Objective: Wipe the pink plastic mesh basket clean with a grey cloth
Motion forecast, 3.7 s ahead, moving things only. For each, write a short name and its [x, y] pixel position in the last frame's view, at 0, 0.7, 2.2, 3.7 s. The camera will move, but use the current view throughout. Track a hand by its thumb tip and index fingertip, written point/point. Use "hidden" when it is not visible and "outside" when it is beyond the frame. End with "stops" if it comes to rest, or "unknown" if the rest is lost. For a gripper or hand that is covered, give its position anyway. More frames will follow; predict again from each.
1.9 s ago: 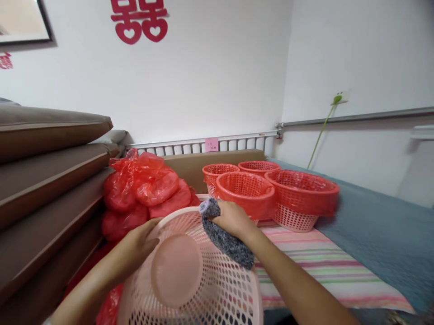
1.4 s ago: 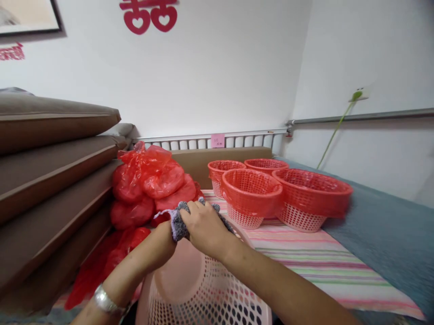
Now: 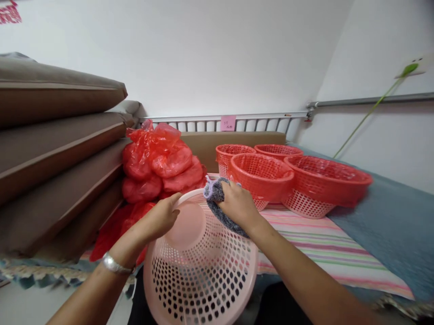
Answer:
pink plastic mesh basket: [194, 251] [192, 247] [196, 246] [200, 226]
grey cloth: [220, 206] [239, 234] [240, 246] [209, 217]
right hand: [219, 197]/[217, 190] [231, 207]/[234, 204] [234, 223]/[236, 222] [224, 243]/[220, 240]

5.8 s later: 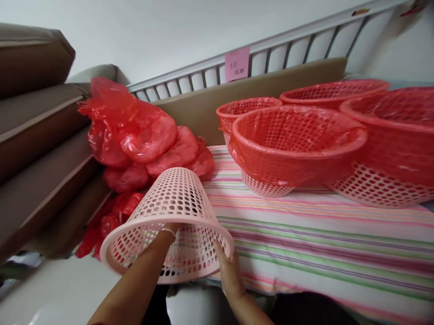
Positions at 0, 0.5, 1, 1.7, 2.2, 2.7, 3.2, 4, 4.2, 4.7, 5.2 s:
pink plastic mesh basket: [172, 226] [166, 229] [171, 228] [172, 229] [184, 227] [174, 234] [189, 222] [183, 223] [187, 223] [190, 229] [183, 222]
grey cloth: hidden [198, 254] [187, 225] [191, 210] [214, 245] [194, 205] [221, 236] [202, 198] [216, 227] [217, 248] [198, 203]
right hand: [214, 239]/[212, 230] [210, 240]/[208, 236] [209, 238]/[210, 238] [211, 243]/[210, 238] [226, 232]/[223, 226] [224, 232]/[222, 225] [232, 222]/[228, 219] [224, 237]/[215, 231] [224, 237]/[215, 232] [240, 220]/[236, 216] [228, 230]/[221, 230]

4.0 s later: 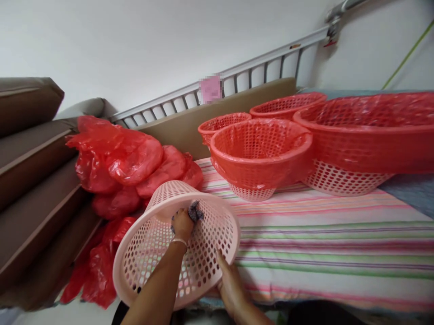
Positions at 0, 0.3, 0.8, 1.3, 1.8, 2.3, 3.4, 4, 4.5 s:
grey cloth: [194, 213] [209, 240] [212, 261] [190, 219] [213, 271] hidden [192, 215] [212, 250] [186, 219]
left hand: [193, 217]/[190, 212] [202, 243]/[205, 237] [220, 279]/[212, 263] [192, 214]/[189, 208] [206, 280]/[213, 267] unknown
right hand: [216, 250]/[210, 246] [217, 250]/[210, 246] [227, 229]/[226, 226] [219, 241]/[214, 243] [220, 244]/[217, 242] [217, 244]/[214, 243] [217, 235]/[216, 235] [221, 233]/[218, 232] [215, 233]/[214, 231]

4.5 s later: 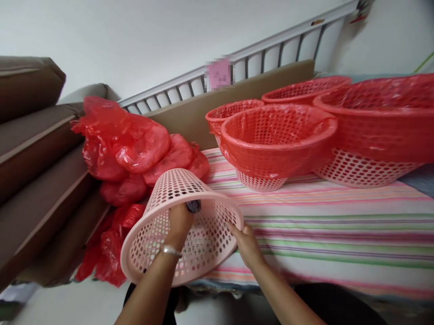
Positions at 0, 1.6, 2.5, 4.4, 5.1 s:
grey cloth: [193, 207] [200, 210] [215, 259] [198, 212] [216, 257]
left hand: [190, 205]/[191, 196] [205, 213]/[199, 210] [209, 261]/[212, 258] [202, 214]/[201, 208] [207, 278]/[215, 259]
right hand: [225, 219]/[222, 218] [227, 221]/[223, 222] [224, 232]/[221, 227] [226, 221]/[222, 220] [221, 230]/[220, 235]

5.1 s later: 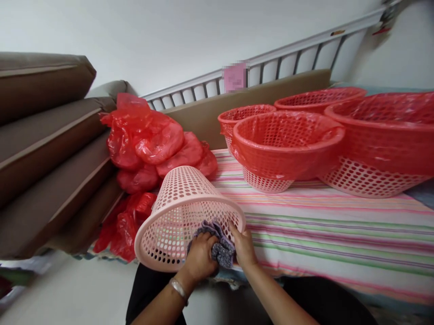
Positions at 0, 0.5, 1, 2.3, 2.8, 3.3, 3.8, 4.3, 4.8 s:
pink plastic mesh basket: [189, 219] [202, 207] [201, 211] [213, 217] [215, 213] stops
grey cloth: [220, 245] [218, 227] [207, 232] [199, 238] [199, 245] [199, 253] [202, 249] [205, 246] [202, 240]
left hand: [211, 261]/[219, 247] [224, 258]/[218, 224] [163, 241]/[164, 232] [170, 236]/[171, 219] [176, 230]/[180, 229] unknown
right hand: [228, 220]/[226, 225] [237, 222]/[237, 218] [225, 276]/[220, 257] [204, 253]/[195, 228] unknown

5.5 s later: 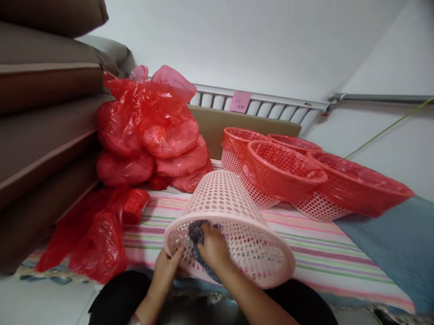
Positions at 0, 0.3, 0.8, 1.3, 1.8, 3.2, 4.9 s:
pink plastic mesh basket: [227, 230] [218, 219] [213, 219] [228, 229] [219, 227] hidden [214, 225]
grey cloth: [200, 241] [202, 224] [191, 242] [206, 224] [202, 222] [198, 254] [203, 222]
left hand: [184, 245]/[183, 242] [177, 237]/[179, 229] [182, 243]/[180, 235] [196, 253]/[193, 248] [180, 238]/[180, 232] unknown
right hand: [204, 243]/[201, 230] [203, 213]/[203, 202] [196, 241]/[194, 230] [208, 209]/[208, 201] [204, 217]/[205, 208] [202, 251]/[201, 240] [202, 200]/[201, 194]

